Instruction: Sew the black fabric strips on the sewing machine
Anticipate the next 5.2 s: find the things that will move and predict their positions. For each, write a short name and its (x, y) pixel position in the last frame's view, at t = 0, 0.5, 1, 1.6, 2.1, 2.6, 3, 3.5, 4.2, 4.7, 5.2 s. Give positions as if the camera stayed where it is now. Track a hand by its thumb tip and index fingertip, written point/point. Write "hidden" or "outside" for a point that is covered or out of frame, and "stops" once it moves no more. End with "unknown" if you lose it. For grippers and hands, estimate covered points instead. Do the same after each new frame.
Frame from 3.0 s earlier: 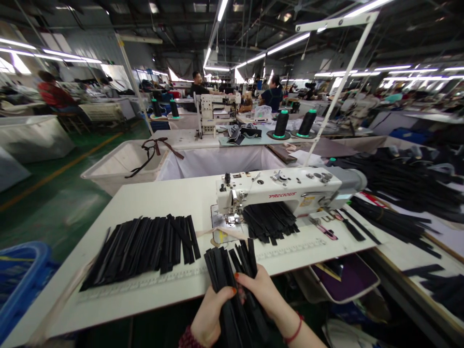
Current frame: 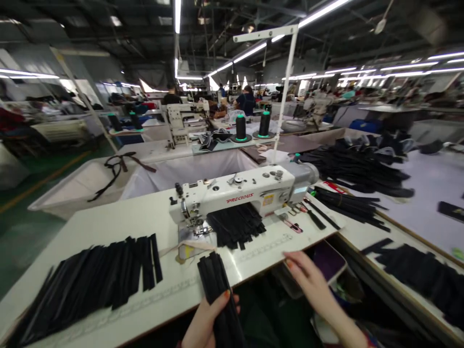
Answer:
small bundle of black fabric strips: (220, 300) (185, 314) (185, 320) (187, 325) (189, 322) (191, 316) (192, 316) (225, 302) (243, 324) (239, 334) (224, 322)
left hand: (231, 290)/(228, 290) (192, 309)/(197, 289) (192, 317)/(197, 309) (190, 315)/(197, 306) (194, 313)/(201, 303) (194, 321)/(199, 321) (195, 331)/(201, 327) (185, 310)/(189, 312) (170, 341)/outside (219, 338)/(216, 336) outside/(153, 346)
right hand: (291, 261)/(285, 254) (194, 281)/(194, 286) (184, 300)/(194, 305) (208, 275)/(209, 282) (185, 299)/(192, 302) (186, 299)/(195, 296) (187, 299)/(197, 305) (215, 266)/(221, 270) (221, 303)/(227, 301) (218, 315)/(224, 318) (210, 307)/(210, 297)

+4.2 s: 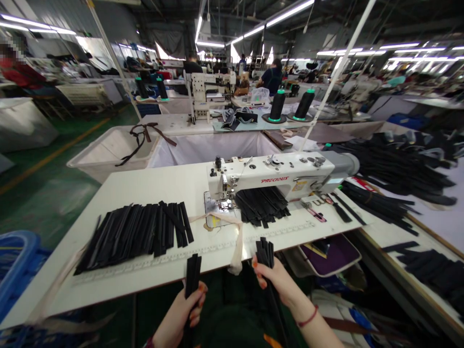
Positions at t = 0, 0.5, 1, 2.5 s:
small bundle of black fabric strips: (270, 285) (265, 292) (260, 280) (270, 252)
left hand: (206, 286)/(206, 292) (237, 292)/(234, 290) (201, 294)/(198, 286) (258, 255)/(260, 249)
right hand: (253, 266)/(255, 265) (247, 275)/(250, 278) (250, 266)/(244, 260) (269, 235)/(261, 232)

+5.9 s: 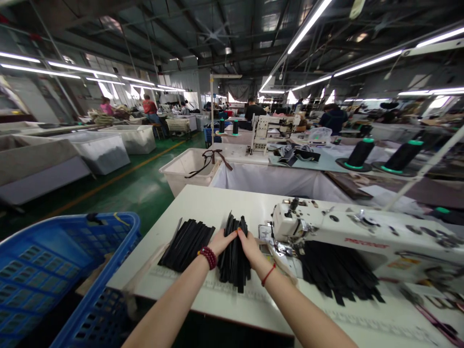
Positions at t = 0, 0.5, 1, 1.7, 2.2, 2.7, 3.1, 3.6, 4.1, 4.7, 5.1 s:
thick bundle of black fabric strips: (235, 253) (244, 235) (246, 235) (242, 182) (251, 303) (271, 347) (274, 346) outside outside outside outside
left hand: (237, 231)/(236, 231) (245, 236)/(233, 223) (247, 264)/(235, 229) (235, 210)/(229, 195) (234, 291)/(253, 289) (243, 347)/outside (246, 334)/outside (245, 339)/outside (247, 337)/(274, 338) stops
right hand: (239, 227)/(236, 229) (251, 235)/(253, 223) (250, 259)/(256, 233) (238, 201)/(236, 192) (248, 281)/(245, 269) outside/(271, 342) (288, 340)/(283, 337) (280, 347)/(275, 336) (284, 346)/(280, 344) outside/(280, 343) outside/(276, 344)

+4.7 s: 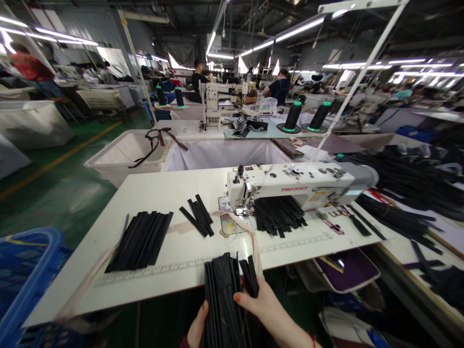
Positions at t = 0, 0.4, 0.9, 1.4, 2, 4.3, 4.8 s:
left hand: (207, 301)/(235, 287) (209, 299)/(235, 287) (219, 295)/(233, 288) stops
right hand: (236, 295)/(239, 287) (236, 293)/(234, 290) (244, 282)/(246, 296) (231, 303)/(240, 302) (242, 290)/(241, 282) outside (377, 246)/(375, 247)

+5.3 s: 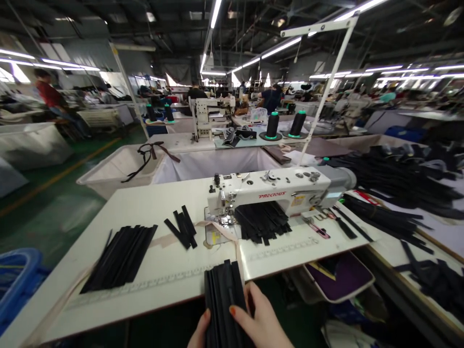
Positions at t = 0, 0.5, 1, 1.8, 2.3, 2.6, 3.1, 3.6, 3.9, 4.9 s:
thick bundle of black fabric strips: (225, 305) (225, 313) (229, 316) (226, 318) (228, 317) (221, 320) (225, 317) (227, 319) (226, 319) (224, 321)
left hand: (214, 309)/(233, 309) (216, 312)/(234, 316) (215, 311)/(235, 318) (211, 311)/(234, 326) (208, 309)/(236, 318) (207, 311)/(233, 314) (216, 313)/(233, 312) (220, 312)/(233, 318) (214, 308)/(230, 311) (220, 314)/(233, 321)
right hand: (231, 307)/(239, 305) (230, 315)/(235, 301) (235, 306)/(236, 299) (229, 311)/(233, 308) (236, 301)/(241, 307) (246, 297)/(245, 300) (223, 329)/(227, 304) (235, 319)/(241, 317) (239, 310)/(237, 302) (227, 322)/(230, 317)

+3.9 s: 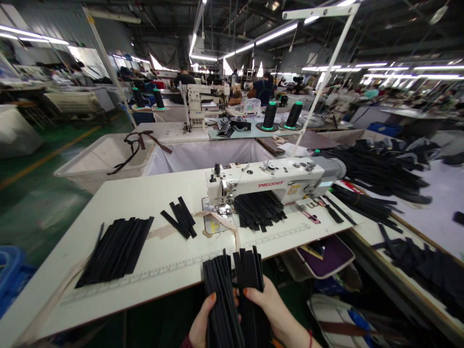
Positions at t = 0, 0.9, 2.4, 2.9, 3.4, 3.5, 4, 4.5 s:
thick bundle of black fabric strips: (229, 300) (227, 301) hidden (237, 278) (225, 294) (221, 296) (227, 297) (227, 299)
left hand: (217, 291)/(232, 292) (222, 296)/(235, 301) unknown
right hand: (242, 291)/(240, 284) (232, 302)/(234, 297) outside (284, 267)/(277, 263) (229, 285)/(230, 285) (237, 275)/(234, 277) (232, 283)/(229, 282) (233, 284)/(230, 280)

